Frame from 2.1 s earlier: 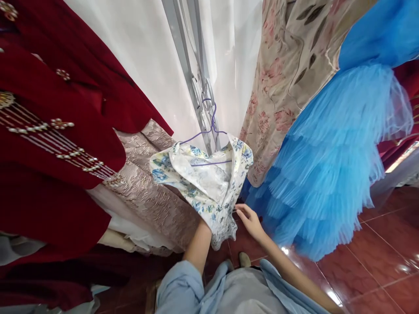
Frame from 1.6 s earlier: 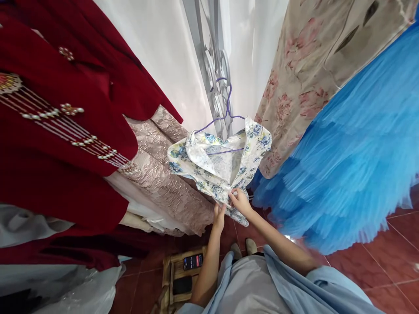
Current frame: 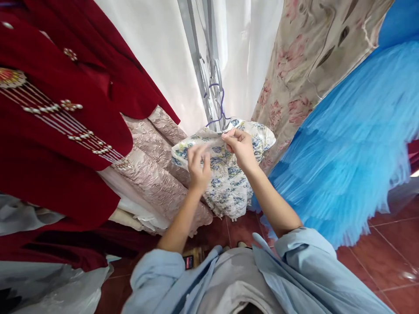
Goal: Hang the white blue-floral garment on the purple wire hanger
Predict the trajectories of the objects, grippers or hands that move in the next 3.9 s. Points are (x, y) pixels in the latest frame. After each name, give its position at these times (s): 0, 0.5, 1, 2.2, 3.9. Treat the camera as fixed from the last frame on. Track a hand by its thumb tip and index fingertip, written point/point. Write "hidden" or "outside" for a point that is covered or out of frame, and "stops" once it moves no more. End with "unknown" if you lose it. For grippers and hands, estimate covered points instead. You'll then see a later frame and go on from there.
white blue-floral garment: (226, 170) (222, 170) (216, 169) (249, 203) (225, 166)
left hand: (213, 158)/(214, 152) (219, 123)/(219, 127) unknown
right hand: (221, 135)/(228, 141) (220, 143)/(226, 149) (230, 195)/(232, 197) (283, 172)/(283, 182) (268, 126)/(260, 134)

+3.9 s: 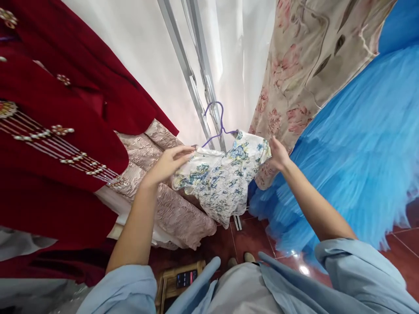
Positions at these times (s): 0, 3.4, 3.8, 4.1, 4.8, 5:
white blue-floral garment: (223, 179) (215, 195) (221, 188) (222, 185) (210, 181) (218, 188)
right hand: (266, 135)/(258, 143) (210, 148)/(212, 156) (212, 149)/(215, 160) (214, 156)/(215, 166) (232, 211)/(236, 219) (225, 212)/(226, 209)

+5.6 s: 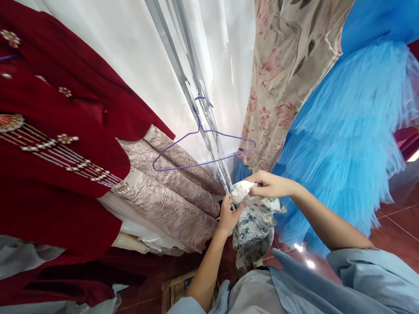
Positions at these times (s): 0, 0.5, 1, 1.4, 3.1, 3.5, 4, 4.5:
white blue-floral garment: (254, 220) (240, 189) (213, 179) (219, 179) (216, 177) (219, 179) (220, 177) (222, 174)
left hand: (247, 206)/(243, 202) (204, 215)/(204, 219) (163, 137)/(153, 132) (185, 147)/(184, 151) (223, 220)/(221, 214) (227, 221)/(226, 216) (220, 224)/(210, 216) (233, 225)/(233, 222)
right hand: (250, 192)/(246, 197) (243, 133)/(245, 134) (241, 136)/(243, 137) (238, 125)/(251, 134) (225, 214)/(225, 215) (228, 218)/(230, 219) (231, 221)/(234, 227) (233, 224)/(237, 229)

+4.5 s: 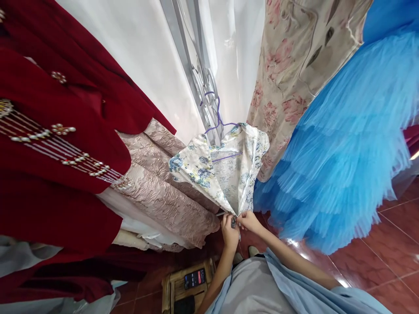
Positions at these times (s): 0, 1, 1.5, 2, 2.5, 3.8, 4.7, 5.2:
white blue-floral garment: (224, 170) (227, 173) (224, 163) (226, 178) (247, 213) (295, 214) (246, 192) (229, 168)
left hand: (235, 221)/(235, 218) (210, 168)/(211, 163) (185, 125)/(189, 127) unknown
right hand: (236, 220)/(239, 225) (219, 136)/(219, 143) (223, 177)/(226, 181) (222, 202)/(223, 195) (247, 194)/(253, 202) (325, 171)/(317, 179) (276, 174)/(273, 178) unknown

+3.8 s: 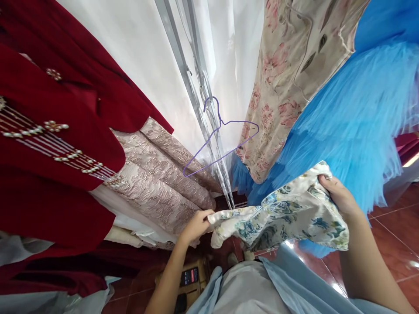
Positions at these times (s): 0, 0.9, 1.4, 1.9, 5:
white blue-floral garment: (285, 218) (238, 195) (223, 170) (228, 175) (217, 180)
left hand: (214, 220)/(215, 224) (205, 152)/(207, 147) (187, 143)/(185, 145) (204, 136)/(207, 142) unknown
right hand: (315, 177)/(308, 184) (268, 178)/(266, 182) unknown

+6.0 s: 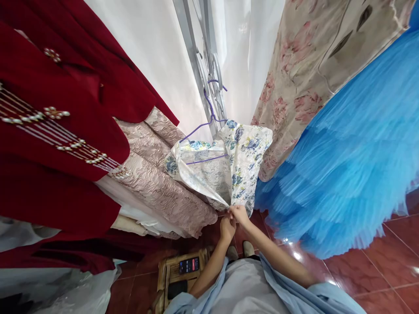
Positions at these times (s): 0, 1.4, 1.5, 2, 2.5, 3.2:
white blue-floral garment: (223, 167) (233, 170) (233, 170) (226, 160) (229, 182) (257, 209)
left hand: (233, 220)/(234, 219) (217, 136)/(217, 140) (218, 137)/(217, 140) (193, 123)/(192, 127) (201, 177)/(207, 179) (250, 200)/(244, 191)
right hand: (228, 207)/(230, 215) (222, 142)/(225, 149) (224, 139)/(226, 147) (227, 172)/(231, 178) (213, 200)/(214, 190) (253, 176)/(250, 183)

